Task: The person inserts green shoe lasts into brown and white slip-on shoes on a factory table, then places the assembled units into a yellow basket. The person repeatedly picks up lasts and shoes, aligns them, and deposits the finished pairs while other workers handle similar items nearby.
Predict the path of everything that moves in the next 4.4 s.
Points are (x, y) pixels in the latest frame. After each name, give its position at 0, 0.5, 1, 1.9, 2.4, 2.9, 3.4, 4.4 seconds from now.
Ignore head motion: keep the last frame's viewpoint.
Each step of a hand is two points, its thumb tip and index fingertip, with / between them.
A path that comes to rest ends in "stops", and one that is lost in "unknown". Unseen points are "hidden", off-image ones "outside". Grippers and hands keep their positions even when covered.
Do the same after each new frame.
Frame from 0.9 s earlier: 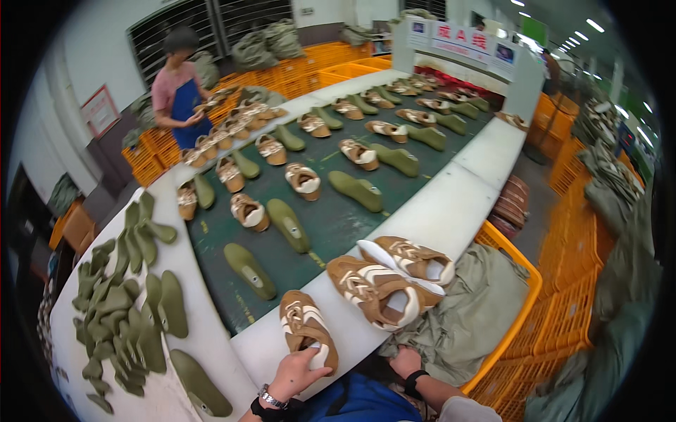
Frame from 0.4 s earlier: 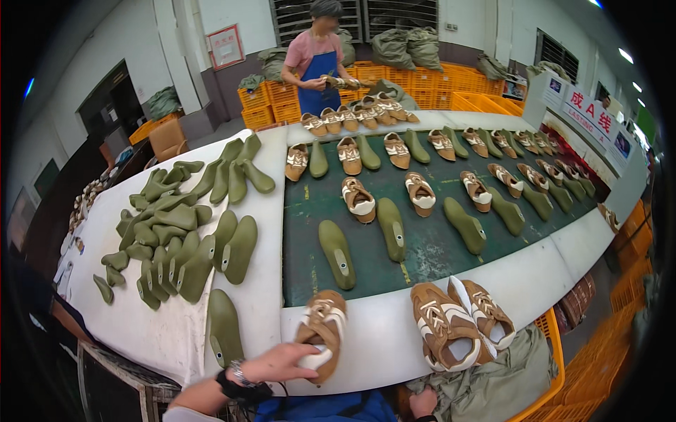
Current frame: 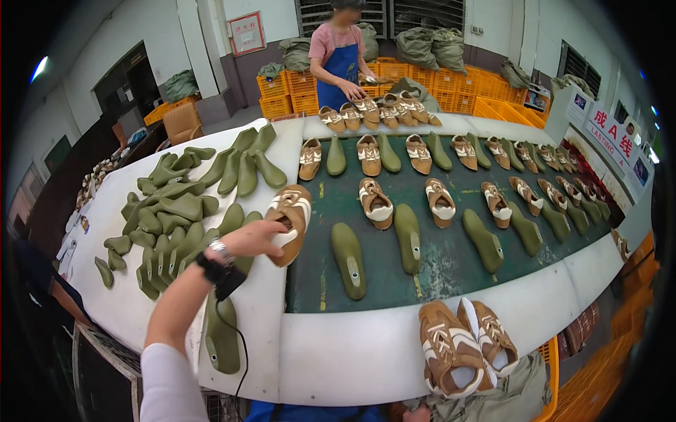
brown and white shoe: (287, 223) (312, 210) (327, 209) stops
green shoe last: (222, 333) (222, 333) (222, 333) (229, 321) (264, 287) (266, 243) (270, 266) (273, 275)
green shoe last: (250, 224) (250, 224) (250, 224) (250, 224) (250, 224) (244, 237) (240, 266) (235, 284)
green shoe last: (229, 222) (229, 222) (229, 222) (229, 222) (228, 228) (236, 226) (233, 252) (223, 268)
left hand: (280, 254)/(285, 230) (311, 235)/(307, 213) (205, 303)/(204, 279) (265, 400)/(264, 377) (234, 255)/(225, 234) (247, 236)/(239, 230) (245, 268)/(239, 260) (236, 286)/(228, 279)
right hand: (405, 411)/(411, 415) (405, 412)/(412, 414) (404, 404)/(413, 404) (239, 344)/(230, 320) (257, 305)/(265, 282) (253, 251)/(266, 235) (258, 275)/(271, 256) (250, 286)/(256, 270)

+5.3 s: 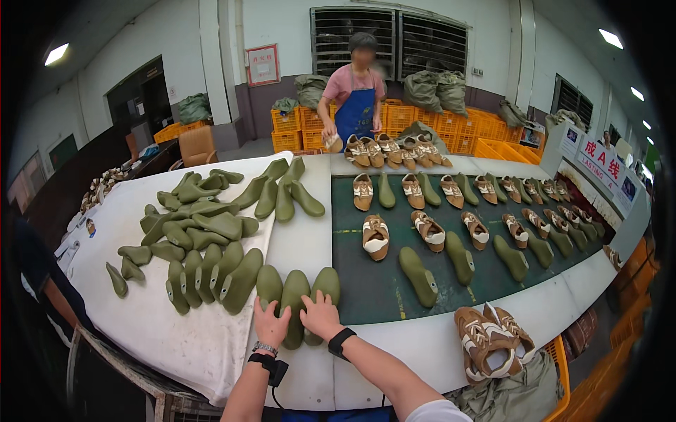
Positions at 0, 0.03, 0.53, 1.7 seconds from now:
left hand: (288, 311)/(275, 304) (288, 310)/(275, 304) (287, 310)/(275, 304) (274, 304)/(267, 302)

